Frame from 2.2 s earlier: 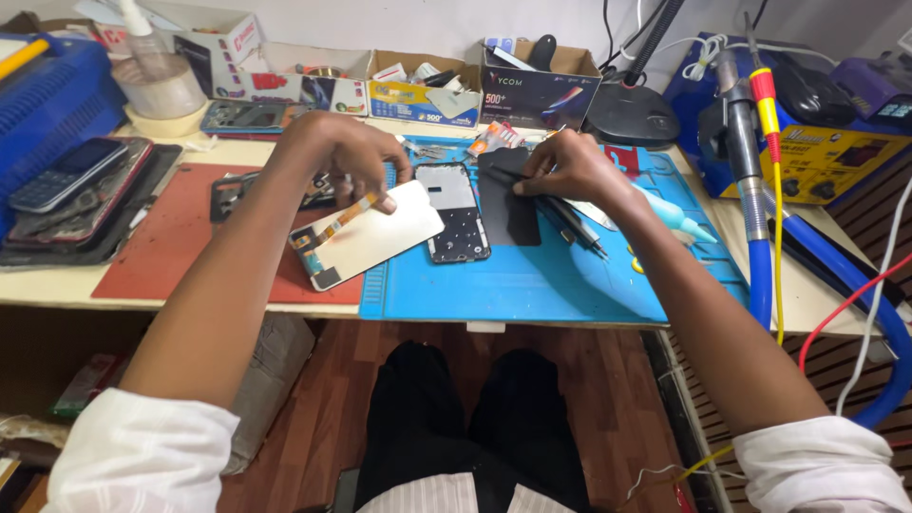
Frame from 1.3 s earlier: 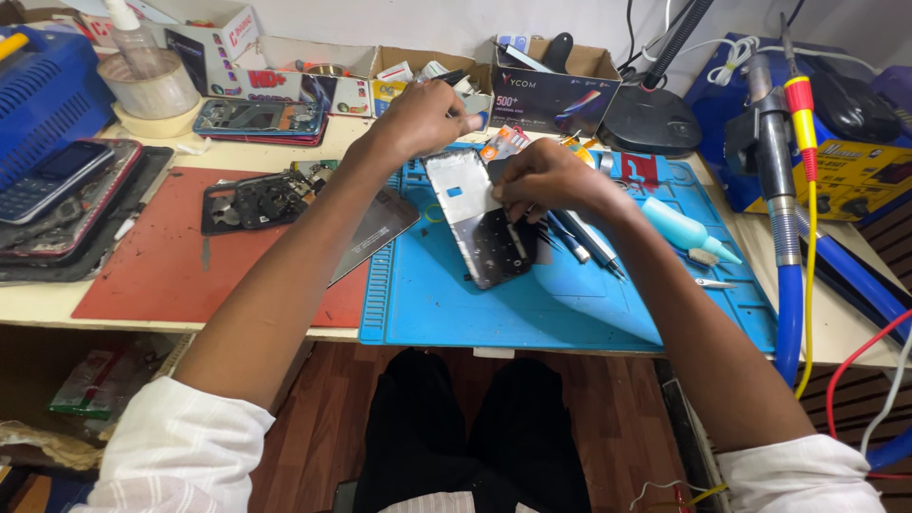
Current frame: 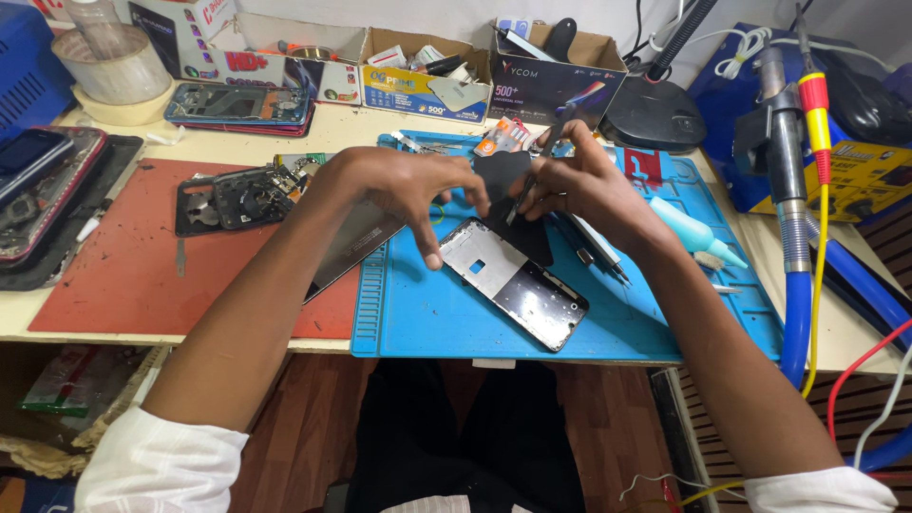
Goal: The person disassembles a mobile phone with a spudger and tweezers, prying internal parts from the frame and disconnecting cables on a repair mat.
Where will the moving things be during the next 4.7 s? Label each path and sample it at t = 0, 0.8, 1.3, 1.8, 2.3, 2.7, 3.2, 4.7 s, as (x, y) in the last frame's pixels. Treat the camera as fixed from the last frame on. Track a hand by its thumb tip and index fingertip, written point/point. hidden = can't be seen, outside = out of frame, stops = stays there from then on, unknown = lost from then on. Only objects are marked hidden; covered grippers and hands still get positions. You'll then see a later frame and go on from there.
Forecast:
black and silver phone frame: (513, 284) (514, 255) stops
black tweezers: (530, 182) (524, 205) (519, 217) stops
left hand: (425, 270)/(477, 213) (428, 253)/(468, 201) (437, 231)/(468, 200) (447, 220)/(466, 200) (447, 223)/(468, 203) (492, 201)/(500, 189) (485, 204)/(488, 191) (473, 200)/(488, 196)
right hand: (540, 159)/(541, 149) (484, 233)/(490, 219) (481, 230)/(496, 222) (481, 235)/(494, 227) (480, 241)/(492, 228) (486, 239)/(497, 226) (488, 241)/(498, 228) (484, 247)/(487, 228)

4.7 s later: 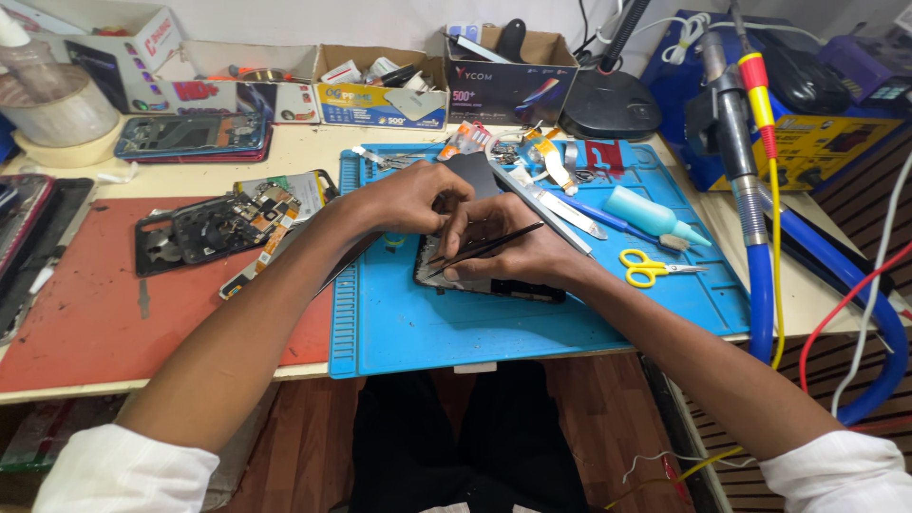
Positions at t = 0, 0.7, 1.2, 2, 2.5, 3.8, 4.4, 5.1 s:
right hand: (453, 278)/(455, 258) (457, 274)/(461, 257) (455, 271)/(461, 260) (455, 272)/(460, 259) (453, 273)/(461, 263) (452, 272)/(460, 264) (452, 275)/(461, 268) (450, 258)/(456, 255)

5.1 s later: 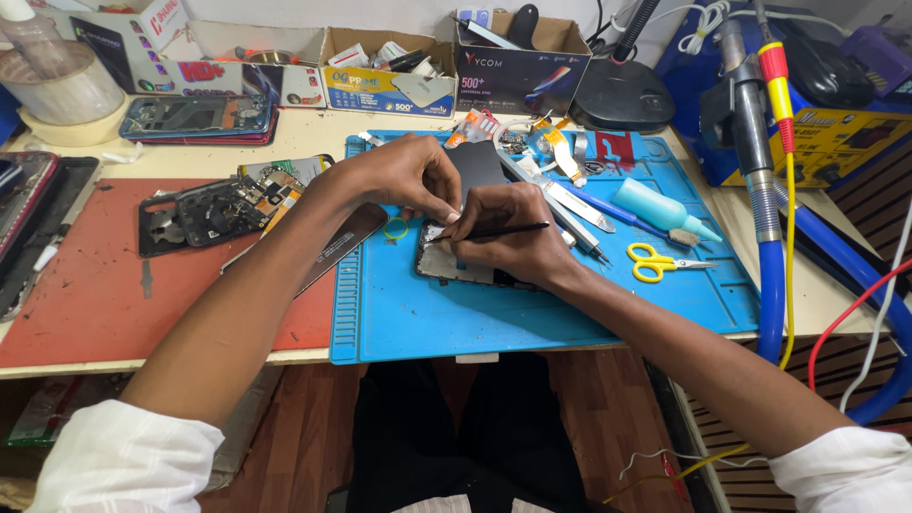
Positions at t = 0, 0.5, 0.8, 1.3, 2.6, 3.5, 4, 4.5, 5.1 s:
left hand: (450, 222)/(451, 215) (447, 220)/(449, 215) (450, 220)/(450, 215) (443, 219)/(451, 213) (405, 231)/(439, 209) stops

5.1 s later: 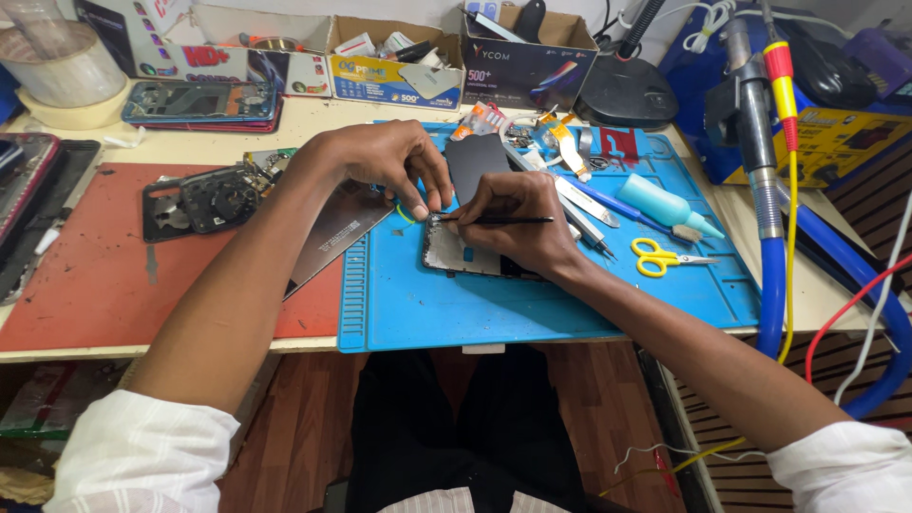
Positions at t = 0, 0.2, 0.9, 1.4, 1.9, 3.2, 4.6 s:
black tweezers: (496, 219) (498, 219) (497, 217) (496, 220) (498, 218) (492, 225) (520, 195)
left hand: (417, 220)/(445, 202) (418, 222)/(448, 204) (417, 222)/(447, 203) (418, 222)/(448, 203) (418, 222)/(448, 204) (415, 222)/(446, 202) (438, 197)/(478, 146)
right hand: (460, 229)/(472, 226) (462, 228)/(473, 226) (463, 227)/(474, 223) (459, 229)/(472, 225) (460, 228)/(472, 225) (463, 228)/(467, 223) (478, 195)/(488, 191)

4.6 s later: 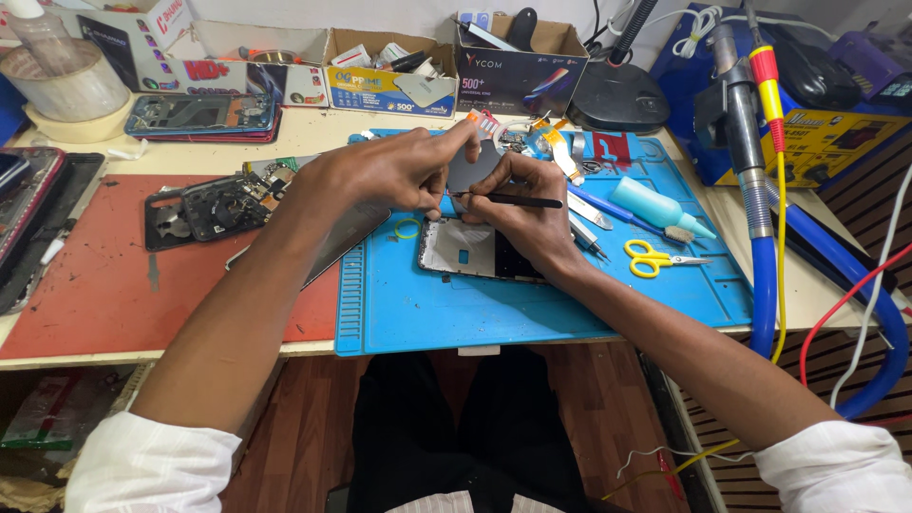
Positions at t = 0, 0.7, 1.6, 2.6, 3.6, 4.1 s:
left hand: (430, 203)/(469, 152) (431, 205)/(457, 156) (429, 208)/(450, 158) (435, 199)/(447, 154) (442, 189)/(450, 141) (440, 156)/(438, 132)

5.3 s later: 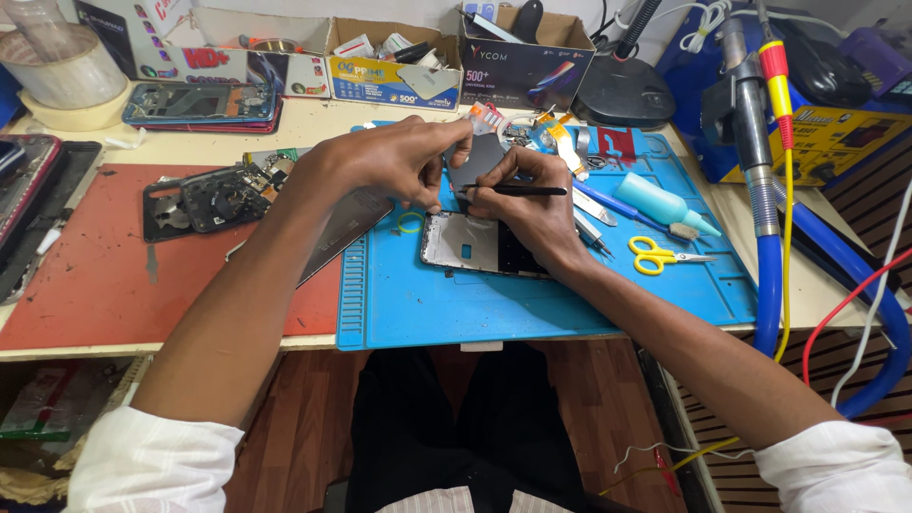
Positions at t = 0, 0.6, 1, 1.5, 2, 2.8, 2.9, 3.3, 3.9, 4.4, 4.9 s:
left hand: (436, 208)/(452, 159) (444, 189)/(453, 154) (442, 187)/(443, 162) (428, 208)/(442, 166) (427, 201)/(435, 157) (437, 186)/(438, 154) (436, 203)/(446, 169) (445, 202)/(450, 158) (432, 204)/(448, 160) (450, 207)/(453, 158) (436, 205)/(447, 163)

